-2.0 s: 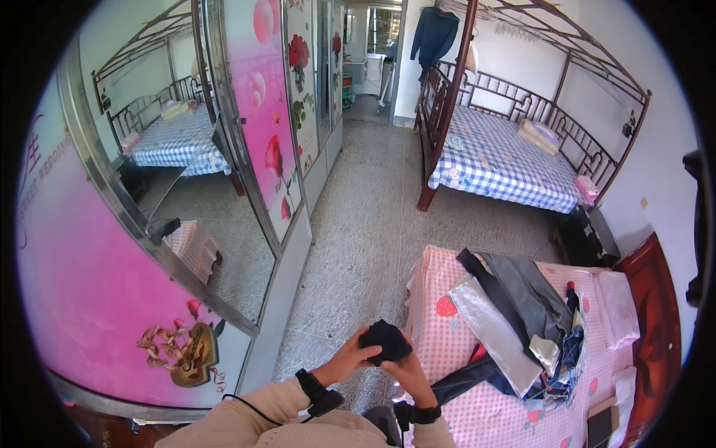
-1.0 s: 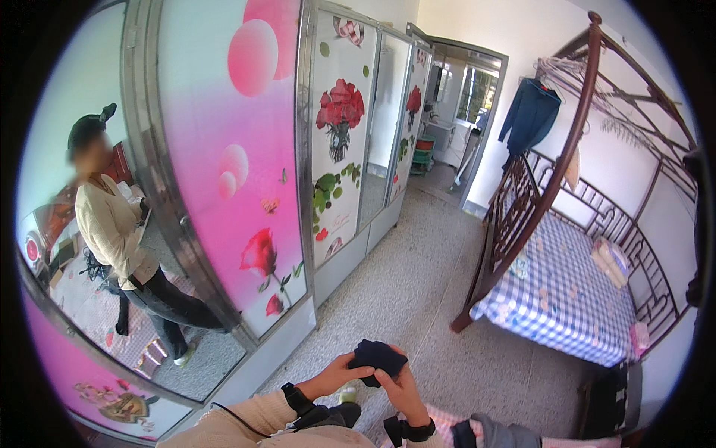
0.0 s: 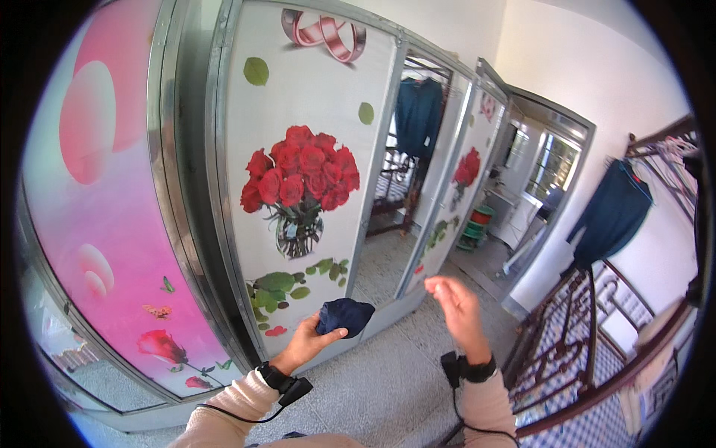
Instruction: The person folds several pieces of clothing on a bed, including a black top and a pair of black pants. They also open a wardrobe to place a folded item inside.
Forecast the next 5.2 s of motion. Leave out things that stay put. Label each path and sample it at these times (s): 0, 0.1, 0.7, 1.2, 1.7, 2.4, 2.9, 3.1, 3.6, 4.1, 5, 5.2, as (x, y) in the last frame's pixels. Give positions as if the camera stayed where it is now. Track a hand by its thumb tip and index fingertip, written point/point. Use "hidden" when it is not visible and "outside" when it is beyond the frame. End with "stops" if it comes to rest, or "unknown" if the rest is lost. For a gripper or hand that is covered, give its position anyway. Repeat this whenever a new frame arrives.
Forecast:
folded dark navy garment: (346, 317) (353, 300) (323, 231) (321, 221) (320, 218) (323, 217) (322, 218) (322, 214) (389, 185) (387, 202) (336, 224) (313, 201)
wardrobe door with red rose bouquet print: (304, 196) (304, 196) (304, 196) (304, 196) (304, 196) (304, 196) (304, 196) (304, 196) (304, 196) (304, 161) (194, 261) (160, 259)
left hand: (344, 332)/(338, 315) (352, 318)/(344, 298) (328, 243)/(315, 226) (326, 231)/(314, 223) (324, 225)/(314, 222) (326, 225)/(315, 221) (325, 226)/(316, 222) (327, 219)/(318, 215) (366, 217)/(353, 204) (365, 231)/(362, 231) (322, 394)/(300, 395) (254, 422)/(239, 421)
right hand: (435, 287)/(427, 282) (439, 236)/(431, 233) (408, 47)/(412, 50) (402, 34)/(406, 41) (402, 34)/(405, 43) (403, 39)/(403, 49) (395, 46)/(404, 49) (388, 99)/(390, 97) (392, 193)/(395, 175) (387, 207)/(395, 193) (341, 235)/(341, 211) (316, 210)/(322, 183)

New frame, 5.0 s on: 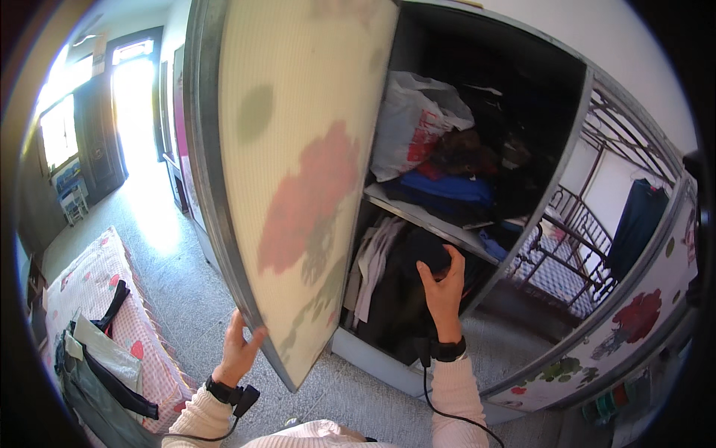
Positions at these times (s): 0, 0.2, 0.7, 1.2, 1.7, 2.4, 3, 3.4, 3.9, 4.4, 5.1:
folded dark navy garment: (428, 251) (416, 212) (472, 103) (440, 92) hidden hidden hidden hidden hidden hidden hidden
wardrobe door with red rose bouquet print: (296, 185) (290, 173) (291, 162) (272, 151) (269, 154) (363, 174) (459, 184) (456, 171) stops
left hand: (265, 328)/(257, 310) (225, 289)/(224, 281) (208, 255)/(208, 245) (201, 253)/(202, 246) (203, 260)/(203, 252) (274, 352)/(283, 328) (523, 271)/(557, 233) (552, 238)/(569, 210) (551, 235)/(564, 210) stops
right hand: (422, 263)/(445, 245) (413, 220)/(437, 202) (468, 111)/(490, 105) (432, 95)/(438, 95) (450, 103)/(448, 100) (502, 109)/(493, 101) (634, 135)/(632, 122) (599, 108)/(602, 97) (568, 74)/(569, 67) (578, 71)/(580, 70) (580, 73)/(584, 66)

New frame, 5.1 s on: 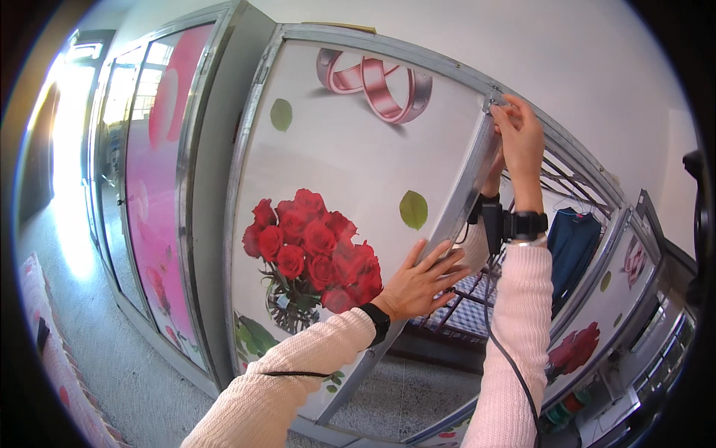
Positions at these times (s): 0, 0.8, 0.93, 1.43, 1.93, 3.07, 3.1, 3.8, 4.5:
wardrobe door with red rose bouquet print: (336, 230) (369, 241) (369, 241) (369, 241) hidden hidden hidden hidden hidden
left hand: (453, 295)/(467, 268) (129, 410)/(118, 393) (111, 420)/(99, 406) unknown
right hand: (497, 107)/(505, 99) (291, 360)/(292, 363) (244, 348)/(245, 355) (119, 317)/(123, 324) (85, 265)/(88, 270) unknown

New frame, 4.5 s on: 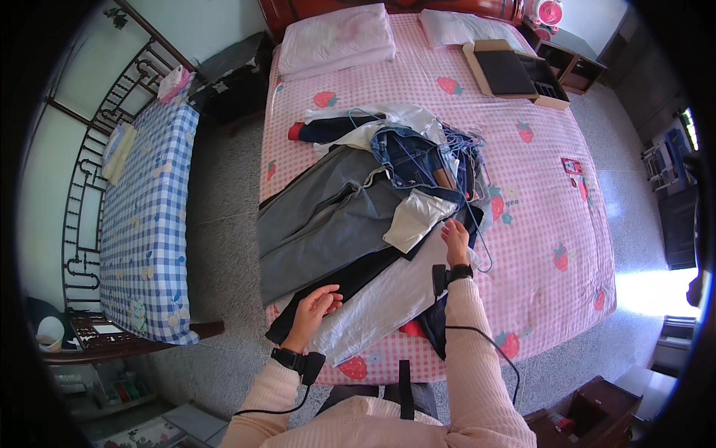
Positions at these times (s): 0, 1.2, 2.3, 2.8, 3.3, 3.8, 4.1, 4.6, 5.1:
inside-out blue jeans on purple hanger: (347, 213) (331, 211) (315, 281) (321, 288) (317, 282) (243, 304) (226, 322) (238, 325) (252, 330)
black pants on blue hanger: (347, 280) (347, 280) (347, 280) (381, 196) (371, 208) (404, 271) (511, 267) (609, 314) (523, 297)
left hand: (330, 296)/(337, 288) (327, 299)/(330, 287) (278, 303)/(296, 305) (303, 294)/(312, 284) (281, 295)/(289, 279) (109, 388)/(102, 343) (113, 427)/(97, 380) (144, 443)/(127, 397) outside/(137, 412)
right hand: (450, 219)/(446, 220) (384, 206)/(389, 204) (439, 216)/(440, 214) (434, 188)/(439, 188) (420, 249)/(421, 240) (483, 323)/(478, 316) (591, 333)/(587, 315) (640, 376)/(640, 355) (531, 338)/(545, 324)

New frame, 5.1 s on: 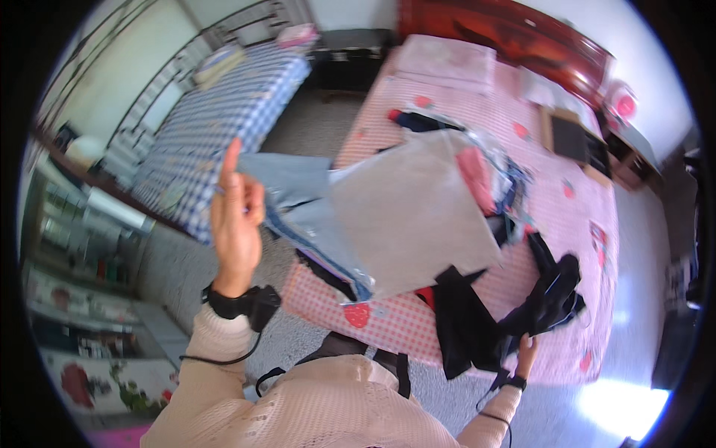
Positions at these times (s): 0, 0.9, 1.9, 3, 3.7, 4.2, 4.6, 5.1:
inside-out blue jeans on purple hanger: (308, 218) (143, 299) (96, 291) (82, 266) (80, 217) (69, 202) (69, 191) (55, 171)
left hand: (227, 176)/(237, 146) (77, 309)/(77, 279) (57, 292)/(60, 283) (93, 300)/(92, 302) (101, 281)/(103, 285) (85, 266)/(86, 266) (71, 256)/(70, 254) (59, 228)/(59, 228)
right hand: (525, 336)/(539, 331) (164, 300)/(170, 280) (110, 251)/(99, 246) (65, 224)/(64, 219) unknown

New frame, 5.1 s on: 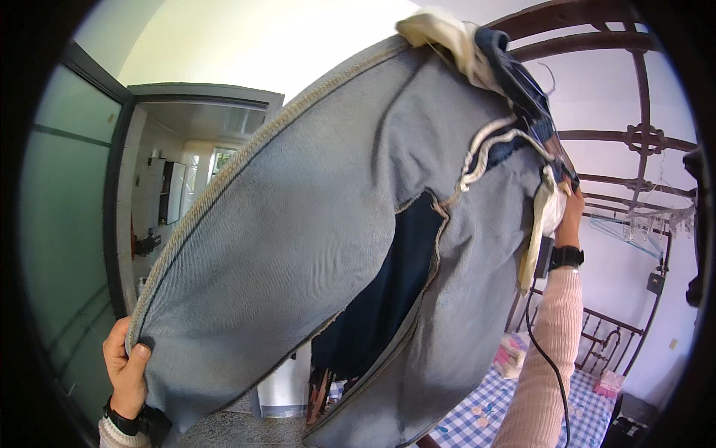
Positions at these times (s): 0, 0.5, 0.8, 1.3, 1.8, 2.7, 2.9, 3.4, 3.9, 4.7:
inside-out blue jeans on purple hanger: (414, 196) (382, 209) (359, 209) (377, 219) (393, 289) (406, 395) (406, 395) hidden hidden hidden
left hand: (142, 342)/(143, 323) (178, 343)/(185, 334) (199, 331)/(205, 322) (224, 356)/(227, 357) (256, 415)/(259, 415) outside unknown
right hand: (566, 173)/(559, 174) (508, 155)/(505, 157) (476, 152)/(479, 154) (498, 159)/(495, 160) (454, 307)/(450, 308) unknown

